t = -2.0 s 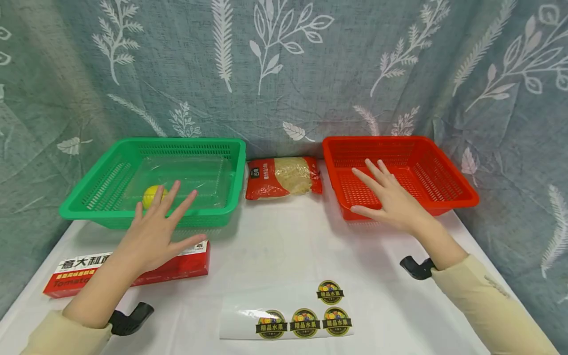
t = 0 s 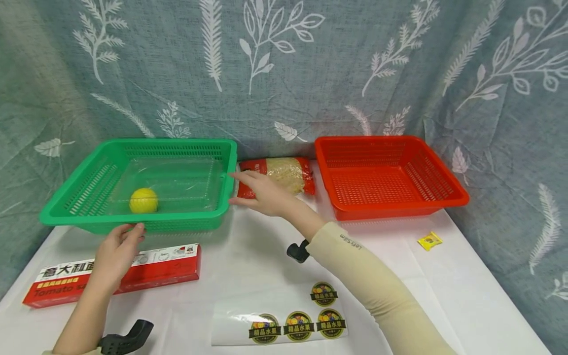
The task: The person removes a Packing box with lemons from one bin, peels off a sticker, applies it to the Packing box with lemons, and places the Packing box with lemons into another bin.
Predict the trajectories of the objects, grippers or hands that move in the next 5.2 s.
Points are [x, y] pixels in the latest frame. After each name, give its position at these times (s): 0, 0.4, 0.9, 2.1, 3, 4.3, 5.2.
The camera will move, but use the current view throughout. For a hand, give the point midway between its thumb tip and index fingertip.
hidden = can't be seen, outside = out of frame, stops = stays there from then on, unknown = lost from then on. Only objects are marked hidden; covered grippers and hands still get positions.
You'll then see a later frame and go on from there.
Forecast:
clear plastic box with a lemon: [168, 182] [168, 182] [168, 182] [168, 182] [165, 183] [163, 174] [177, 159]
left hand: [130, 222] [137, 214] [134, 208] [130, 207] stops
right hand: [220, 188] [207, 191] [185, 193] [182, 177] [185, 177] [185, 168] [217, 155]

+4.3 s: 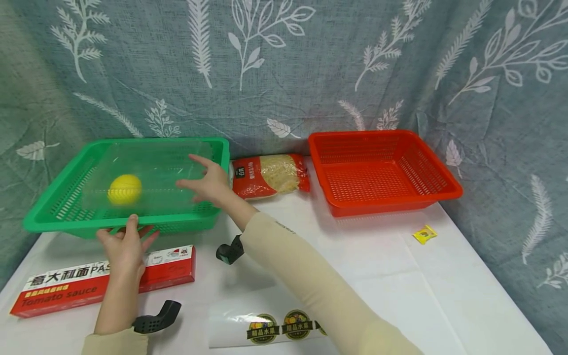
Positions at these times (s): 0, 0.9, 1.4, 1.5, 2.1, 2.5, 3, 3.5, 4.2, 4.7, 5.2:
clear plastic box with a lemon: [152, 175] [165, 159] [199, 170] [204, 173] [239, 181] [259, 199] [273, 215] [275, 228] [278, 242] [276, 236] [277, 233]
right hand: [175, 168] [208, 154] [244, 162] [250, 165] [283, 176] [302, 193] [314, 208] [313, 221] [315, 233] [311, 227] [309, 224]

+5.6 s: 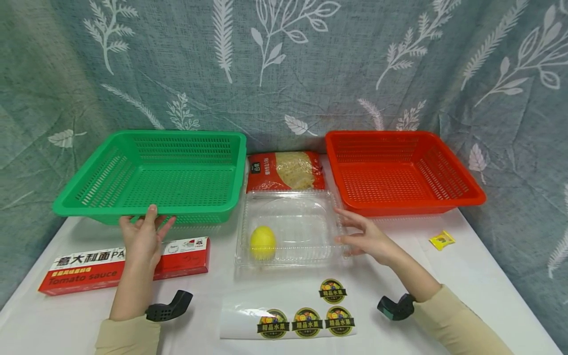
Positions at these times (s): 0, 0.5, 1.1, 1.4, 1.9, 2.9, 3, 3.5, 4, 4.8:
left hand: [139, 201] [140, 201] [143, 203] [148, 205] [175, 218] [250, 267] [257, 271] [281, 286] [301, 291] [301, 295]
right hand: [323, 223] [322, 222] [324, 223] [326, 224] [336, 232] [335, 281] [334, 283] [329, 281] stops

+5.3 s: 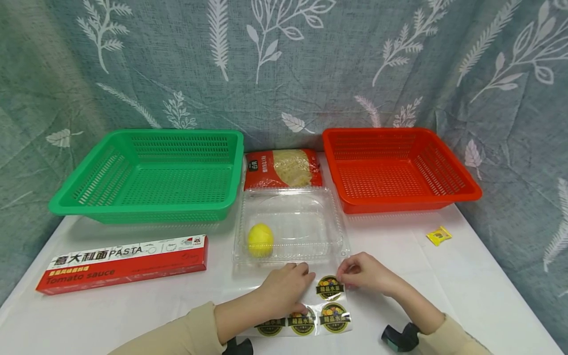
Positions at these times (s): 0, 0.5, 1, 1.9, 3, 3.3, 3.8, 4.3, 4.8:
round black and gold fruit sticker: [329, 287] [334, 282] [335, 283] [322, 276] [298, 223] [294, 215] stops
left hand: [299, 293] [299, 291] [299, 286] [299, 273] [275, 222] [274, 215] [273, 215] [273, 217] [276, 220]
right hand: [326, 276] [332, 270] [335, 273] [320, 265] [299, 221] [294, 215] [290, 214] [290, 215] [287, 218]

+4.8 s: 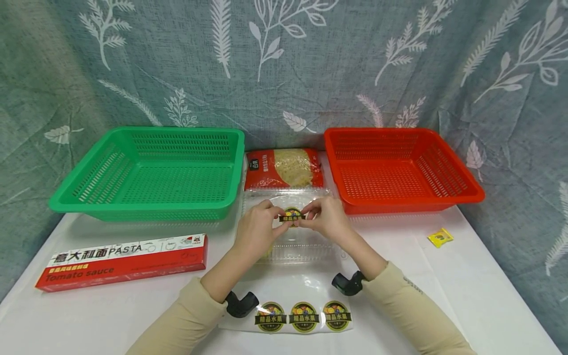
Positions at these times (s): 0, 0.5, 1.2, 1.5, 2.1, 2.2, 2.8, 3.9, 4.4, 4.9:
left hand: [276, 220] [278, 218] [269, 212] [259, 210] [241, 218] [238, 219] [236, 218] [238, 215] stops
right hand: [287, 218] [291, 215] [302, 211] [310, 209] [333, 208] [339, 207] [367, 206] [404, 204] [410, 195] [411, 194]

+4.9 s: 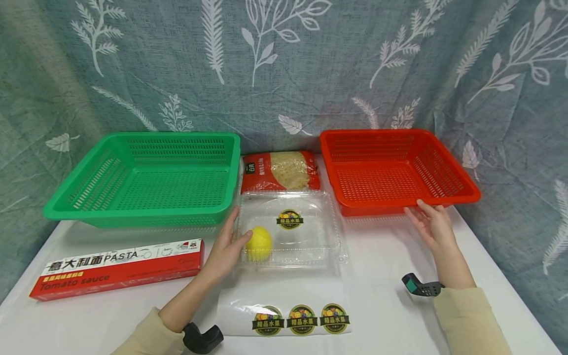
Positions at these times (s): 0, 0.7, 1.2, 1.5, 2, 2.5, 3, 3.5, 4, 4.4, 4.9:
clear plastic box with a lemon: [288, 231] [289, 235] [291, 243] [290, 251] [290, 250] [297, 229] [312, 193] [330, 169] [356, 156] [370, 152] [392, 157]
round black and gold fruit sticker: [289, 220] [288, 225] [291, 234] [292, 241] [293, 239] [299, 218] [313, 183] [329, 157] [355, 144] [368, 142] [391, 147]
left hand: [235, 216] [233, 220] [233, 225] [233, 230] [229, 226] [234, 205] [249, 174] [268, 151] [294, 143] [310, 141] [332, 144]

